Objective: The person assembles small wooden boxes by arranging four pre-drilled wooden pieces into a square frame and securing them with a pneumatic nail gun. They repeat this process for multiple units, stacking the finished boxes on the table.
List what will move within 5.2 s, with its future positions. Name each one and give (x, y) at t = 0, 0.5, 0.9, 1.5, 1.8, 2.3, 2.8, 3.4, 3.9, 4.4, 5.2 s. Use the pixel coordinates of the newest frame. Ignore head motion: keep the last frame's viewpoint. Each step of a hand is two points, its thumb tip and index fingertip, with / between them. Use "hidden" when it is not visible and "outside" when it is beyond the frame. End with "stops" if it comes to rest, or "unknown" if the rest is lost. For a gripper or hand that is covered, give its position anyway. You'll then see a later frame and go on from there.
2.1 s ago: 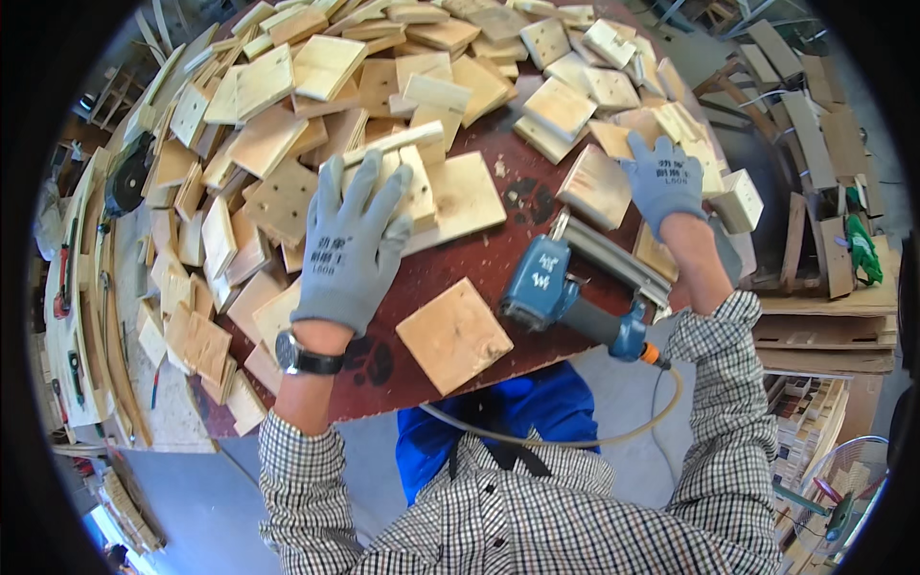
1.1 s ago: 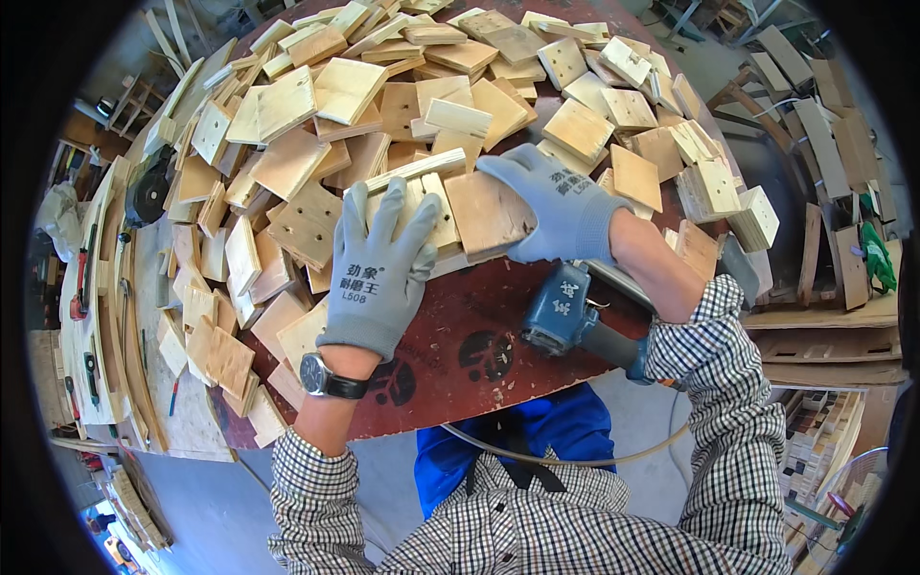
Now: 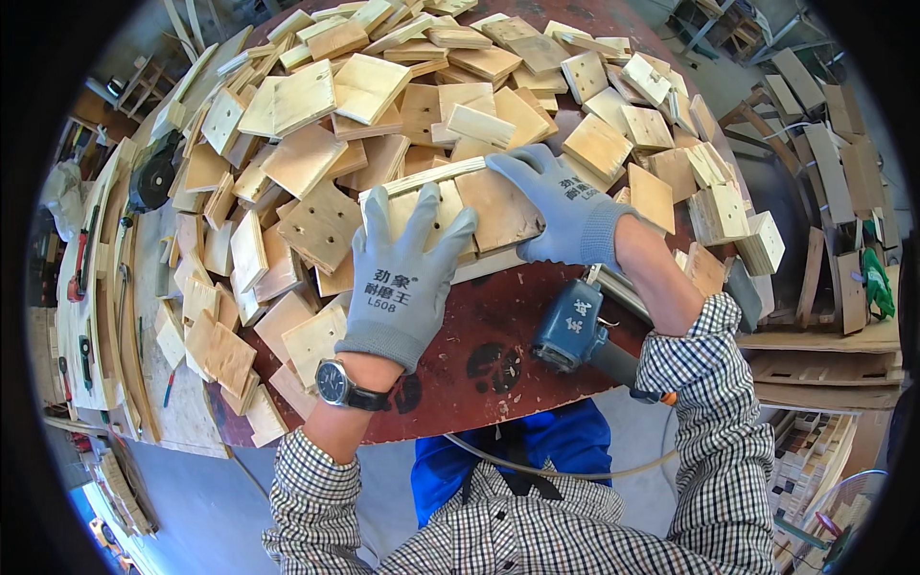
thick square wooden block: (497, 207) (495, 203) (494, 205) (501, 203) (495, 203) (492, 204) (495, 210) (493, 216) (521, 236) (453, 383) (462, 383)
left hand: (439, 261)/(468, 213) (445, 260)/(453, 204) (421, 284)/(428, 230) (404, 278)/(425, 228) (407, 273)/(424, 225) (402, 277)/(426, 225) (406, 285)/(429, 233) (404, 285)/(430, 237) (407, 279)/(434, 235) (412, 278)/(415, 231) (279, 275)/(246, 257)
right hand: (526, 247)/(494, 159) (518, 248)/(496, 151) (510, 248)/(499, 149) (522, 171)/(519, 120) (502, 191)/(504, 146) (500, 188)/(502, 152) (504, 197)/(507, 160) (504, 211)/(513, 159) (545, 282)/(519, 179) (486, 405)/(445, 347) (462, 269)/(462, 209)

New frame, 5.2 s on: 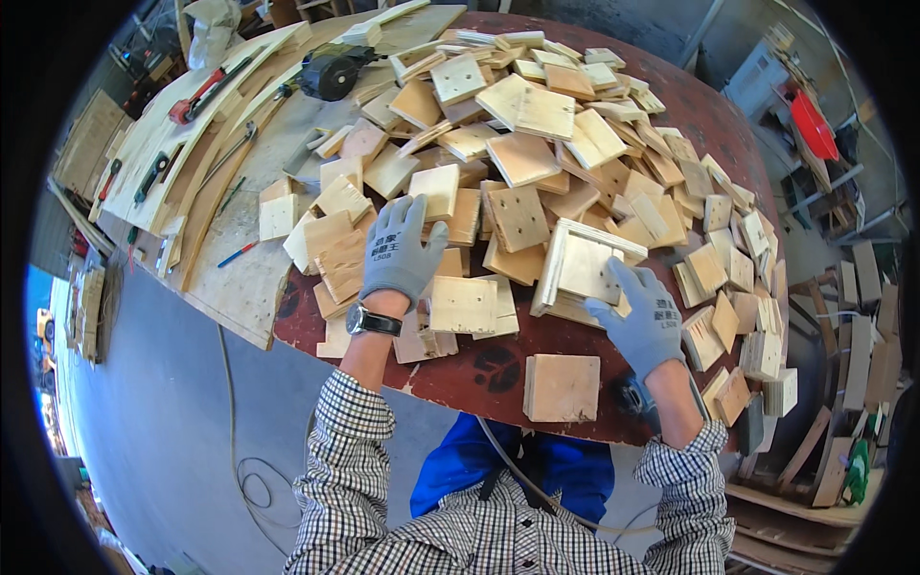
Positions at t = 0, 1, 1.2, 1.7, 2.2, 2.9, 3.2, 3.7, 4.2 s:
pale plywood square with drilled holes: (591, 269) (617, 356) (697, 341) (719, 318) (741, 305) (588, 268) stops
left hand: (440, 227)/(417, 195) (447, 255)/(438, 222) (424, 287)/(423, 248) (478, 327)/(493, 288) (518, 327)/(530, 281) (564, 305)/(562, 259) (564, 297)/(566, 257) (555, 297)/(565, 266) (556, 297)/(563, 258)
right hand: (593, 305)/(613, 265) (625, 397)/(645, 354) (702, 383)/(720, 352) (714, 342)/(729, 324) (746, 320)/(753, 306) (592, 310)/(618, 269) (589, 307)/(615, 267) (585, 306)/(605, 268) (584, 306)/(602, 268)

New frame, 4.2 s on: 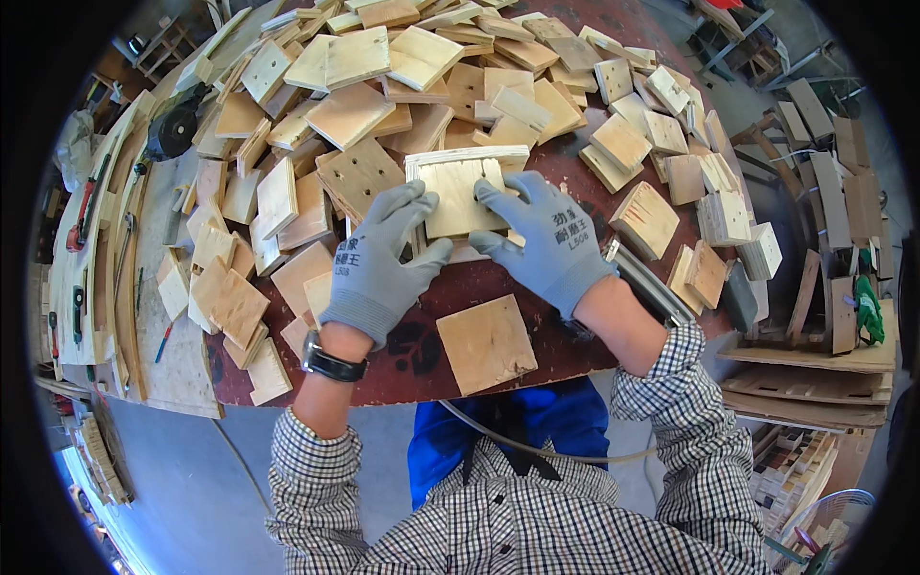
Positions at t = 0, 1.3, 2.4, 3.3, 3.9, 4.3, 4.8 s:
pale plywood square with drilled holes: (463, 197) (490, 145) (455, 199) stops
left hand: (437, 249)/(428, 202) (450, 239)/(432, 228) (442, 249)/(429, 207) (442, 248)/(434, 203) (435, 250)/(440, 218) (437, 248)/(442, 220) (443, 250)/(447, 221)
right hand: (477, 243)/(482, 193) (533, 174)/(538, 166) (488, 240)/(475, 200) (500, 245)/(503, 166) (496, 236)/(497, 177) (496, 240)/(487, 198) (482, 241)/(488, 188)

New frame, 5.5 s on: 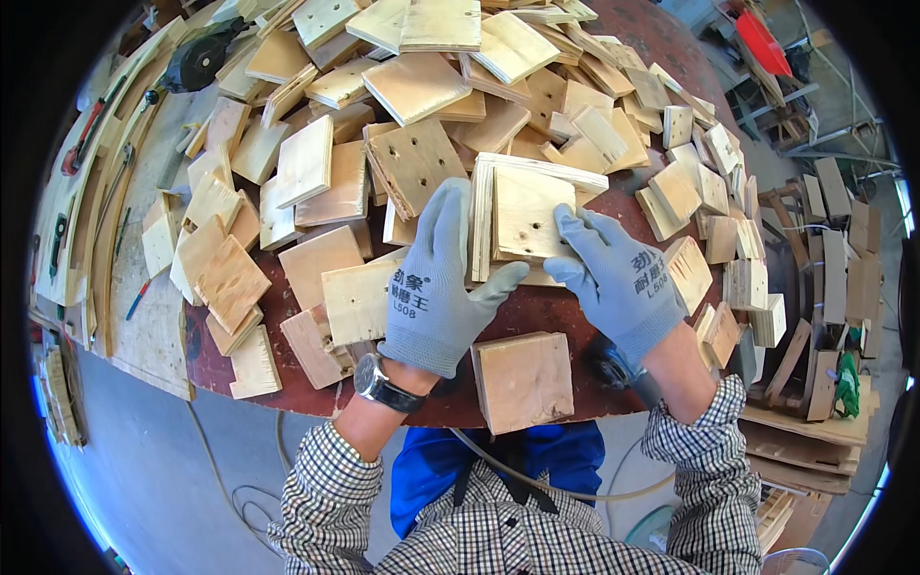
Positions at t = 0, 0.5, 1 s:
pale plywood square with drilled holes: (535, 216) (534, 216) (524, 196)
left hand: (525, 270)/(459, 188) (512, 260)/(481, 205) (487, 241)/(467, 180)
right hand: (553, 266)/(563, 212) (545, 272)/(559, 217) (539, 236)/(556, 205)

